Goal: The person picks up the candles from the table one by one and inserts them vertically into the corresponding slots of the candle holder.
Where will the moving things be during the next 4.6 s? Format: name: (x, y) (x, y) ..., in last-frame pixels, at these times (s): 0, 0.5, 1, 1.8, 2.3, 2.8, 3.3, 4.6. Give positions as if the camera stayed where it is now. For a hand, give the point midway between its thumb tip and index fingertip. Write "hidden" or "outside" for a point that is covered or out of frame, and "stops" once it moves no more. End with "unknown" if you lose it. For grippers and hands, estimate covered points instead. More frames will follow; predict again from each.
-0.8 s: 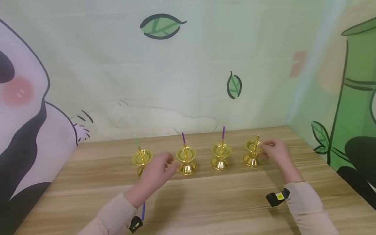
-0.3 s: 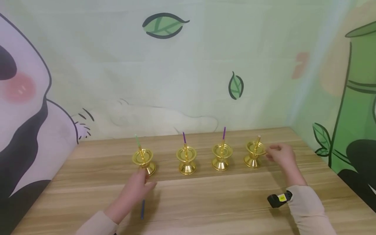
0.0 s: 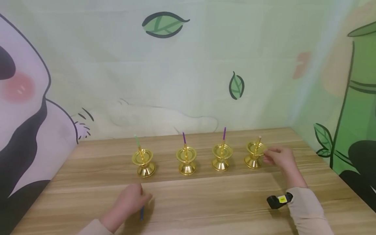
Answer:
blue candle: (142, 209) (143, 210) (145, 204) (147, 202) (164, 189) (179, 178) (192, 167) (233, 141)
left hand: (149, 190) (145, 196) (145, 202) (147, 201) (162, 189) (179, 178) (191, 167) (228, 143)

